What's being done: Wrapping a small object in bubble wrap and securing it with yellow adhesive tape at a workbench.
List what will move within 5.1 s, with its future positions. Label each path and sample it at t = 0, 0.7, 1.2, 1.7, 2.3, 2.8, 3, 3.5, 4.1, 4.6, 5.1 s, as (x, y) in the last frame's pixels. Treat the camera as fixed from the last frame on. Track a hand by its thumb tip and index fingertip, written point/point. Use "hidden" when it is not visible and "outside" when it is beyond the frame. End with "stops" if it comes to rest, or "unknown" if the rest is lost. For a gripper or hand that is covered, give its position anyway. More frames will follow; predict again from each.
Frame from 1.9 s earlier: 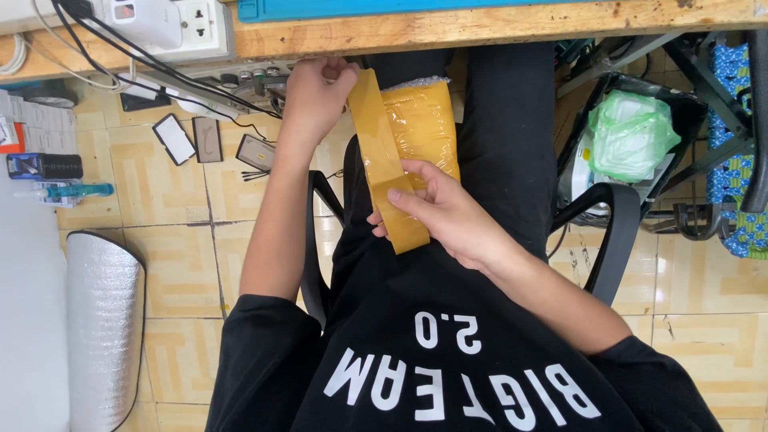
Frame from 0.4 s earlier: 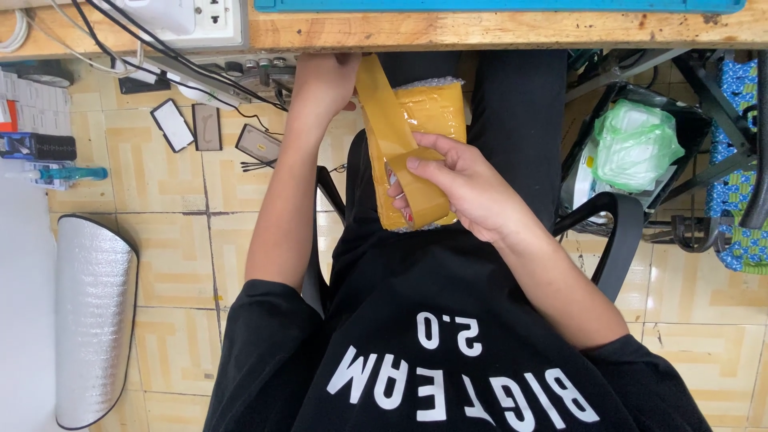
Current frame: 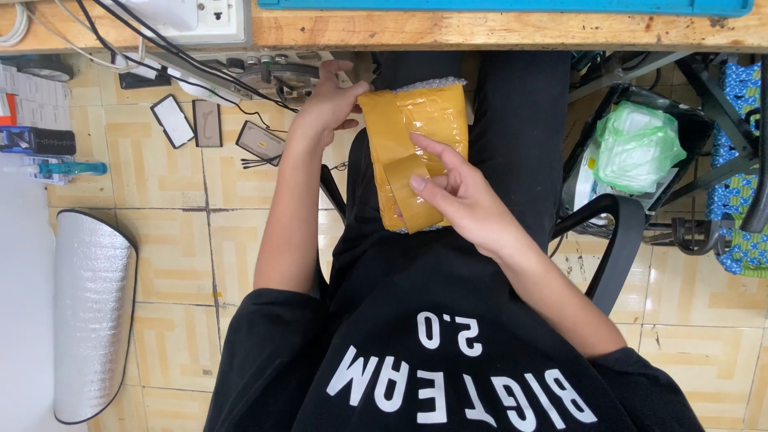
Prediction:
yellow taped bubble-wrap package: (418, 146) (425, 152) (393, 163) (400, 157) (407, 150) (393, 114) (400, 104) (409, 103) (427, 106) (433, 105) (487, 167)
roll of yellow tape: (414, 194) (426, 211) (447, 247) (441, 251) (424, 213) (449, 234) (446, 219) (448, 208) (441, 194) (448, 193) (521, 166)
left hand: (366, 83)/(353, 66) (357, 93)/(387, 83) (329, 115)/(383, 94) (360, 114)/(392, 89) (394, 120)/(378, 97) (352, 50)/(328, 27) (352, 42)/(332, 24) (350, 43)/(346, 40) (382, 87)/(363, 67) (415, 166)/(456, 128) (486, 207)/(443, 131)
right hand: (414, 181)/(410, 132) (434, 213)/(425, 161) (472, 255)/(458, 205) (461, 261)/(446, 211) (416, 260)/(431, 205) (437, 214)/(441, 224) (430, 200)/(436, 211) (429, 188)/(438, 203) (420, 175)/(436, 166) (429, 173)/(444, 168) (515, 217)/(555, 135)

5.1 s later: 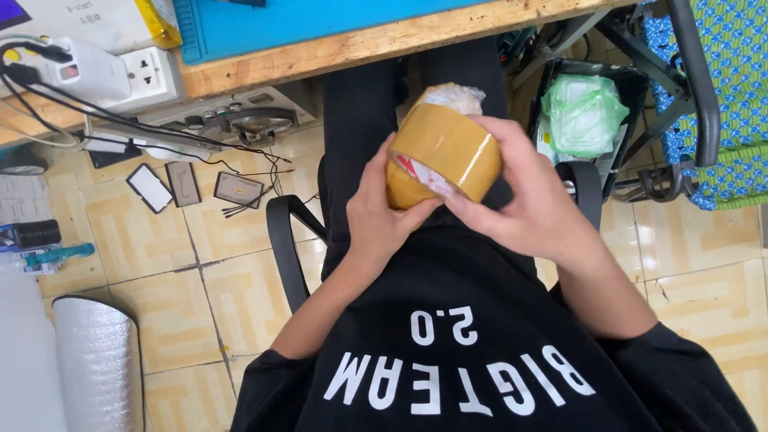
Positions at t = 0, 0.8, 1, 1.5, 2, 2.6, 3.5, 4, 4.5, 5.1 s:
yellow taped bubble-wrap package: (420, 162) (387, 163) (389, 152) (390, 147) (373, 143) (364, 140) (357, 147) (356, 146) (388, 155) (370, 194)
roll of yellow tape: (444, 154) (415, 114) (445, 147) (414, 187) (334, 164) (316, 184) (429, 179) (426, 178) (466, 167) (289, 131)
left hand: (438, 199)/(382, 140) (423, 169)/(370, 120) (416, 168)/(369, 125) (385, 197)/(384, 135) (315, 123)/(318, 114) (325, 110)/(301, 93) (313, 105)/(324, 94) (338, 145)/(312, 104) (411, 218)/(394, 105) (341, 171)/(333, 148)
right hand: (451, 199)/(465, 120) (402, 110)/(407, 90) (435, 149)/(439, 123) (406, 194)/(417, 164) (331, 200)/(341, 140) (336, 213)/(319, 173) (424, 203)/(434, 169) (413, 201)/(428, 171) (458, 195)/(469, 132) (294, 146)/(295, 102)

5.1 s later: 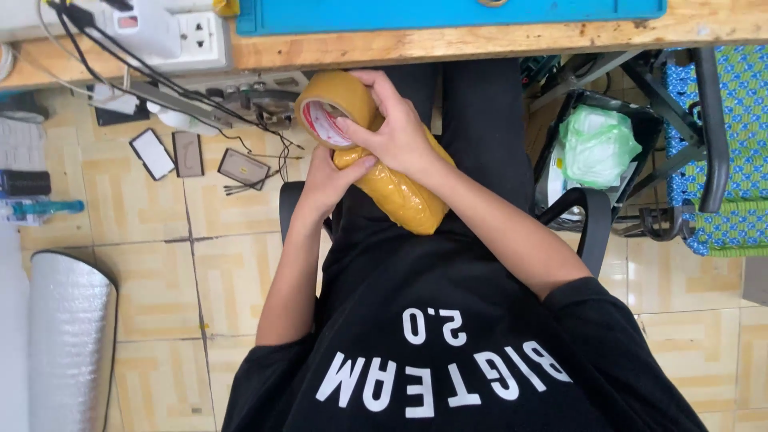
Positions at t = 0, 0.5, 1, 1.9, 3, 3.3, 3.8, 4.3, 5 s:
yellow taped bubble-wrap package: (398, 186) (397, 184) (400, 163) (407, 153) (415, 160) (407, 168) (391, 185) (380, 171) (377, 173)
roll of yellow tape: (336, 109) (373, 128) (440, 218) (454, 211) (441, 167) (426, 133) (354, 147) (465, 225) (448, 209)
left hand: (375, 158)/(369, 135) (356, 160)/(356, 122) (356, 169)/(362, 129) (397, 190)/(423, 156) (438, 204)/(396, 104) (397, 142)/(396, 101) (362, 181)/(350, 143) (353, 196)/(332, 141) (349, 200)/(346, 161)
right hand: (339, 125)/(347, 81) (358, 133)/(366, 92) (426, 228)/(416, 172) (456, 233)/(446, 169) (437, 184)/(420, 145) (414, 153)/(408, 81) (364, 171)/(356, 115) (466, 237)/(430, 200) (462, 228)/(416, 200)

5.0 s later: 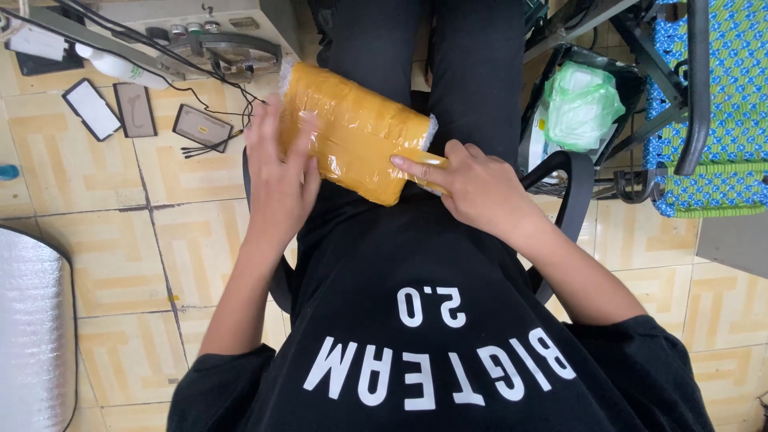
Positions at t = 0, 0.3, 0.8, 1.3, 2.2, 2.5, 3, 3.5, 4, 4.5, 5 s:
yellow taped bubble-wrap package: (354, 132) (355, 129) (379, 150) (357, 149) (343, 141) (346, 148) (343, 145) (373, 143) (360, 150) (350, 156) (347, 142)
roll of yellow tape: (432, 173) (444, 174) (391, 61) (297, 48) (415, 144) (437, 176) (427, 164) (458, 145) (290, 48) (290, 74) (413, 142)
left hand: (322, 163)/(317, 117) (362, 189)/(435, 136) (372, 183)/(353, 80) (327, 115)/(291, 43) (292, 146)/(278, 112) (289, 157)/(276, 127) (297, 186)/(308, 120) (377, 210)/(379, 89) (304, 153)/(287, 64) (315, 135)/(301, 106) (315, 144)/(275, 93)
right hand: (446, 194)/(398, 163) (453, 199)/(417, 164) (392, 114)/(398, 44) (297, 82)/(277, 21) (404, 166)/(362, 97) (432, 192)/(394, 156) (432, 184)/(385, 152) (468, 164)/(460, 115) (297, 96)/(305, 15) (298, 107)/(263, 38) (405, 164)/(353, 129)

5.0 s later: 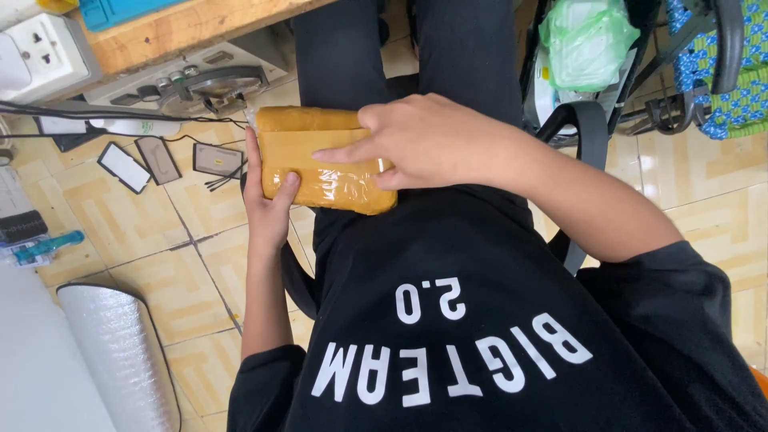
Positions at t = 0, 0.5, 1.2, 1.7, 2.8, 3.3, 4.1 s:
yellow taped bubble-wrap package: (326, 160) (329, 161) (334, 163) (351, 166) (332, 187) (333, 171) (351, 174)
roll of yellow tape: (382, 150) (418, 149) (406, 141) (327, 69) (257, 150) (417, 156) (434, 155)
left hand: (294, 172)/(247, 131) (296, 171)/(253, 134) (356, 219)/(362, 120) (314, 203)/(294, 100) (298, 173)/(279, 158) (309, 173)/(278, 132) (308, 174)/(306, 143)
right hand: (379, 175)/(318, 154) (435, 166)/(366, 144) (415, 158)/(369, 129) (330, 102)/(327, 39) (267, 171)/(201, 125) (429, 169)/(364, 139) (441, 160)/(389, 134)

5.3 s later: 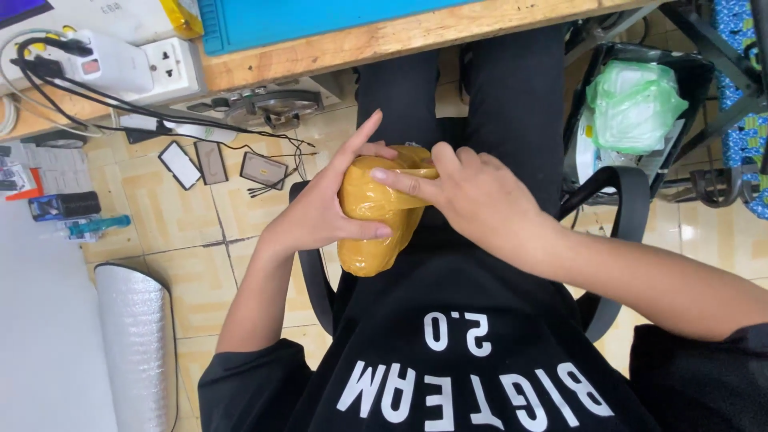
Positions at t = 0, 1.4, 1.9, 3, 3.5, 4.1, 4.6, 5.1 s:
yellow taped bubble-wrap package: (382, 210) (364, 211) (365, 204) (468, 197) (445, 186) (435, 198) (424, 160) (390, 196)
roll of yellow tape: (422, 186) (409, 231) (476, 135) (558, 199) (512, 196) (502, 206) (467, 225) (507, 108)
left hand: (395, 231)/(375, 114) (373, 282)/(355, 188) (337, 245)/(344, 183) (427, 203)/(460, 150) (447, 171)/(472, 137) (432, 123)/(464, 107) (453, 222)/(420, 167) (372, 241)/(362, 146)
right hand: (451, 171)/(375, 172) (411, 242)/(409, 250) (483, 131)/(418, 150) (563, 158)/(540, 132) (517, 158)/(514, 154) (511, 164)/(496, 165) (445, 202)/(475, 172) (520, 84)/(526, 70)

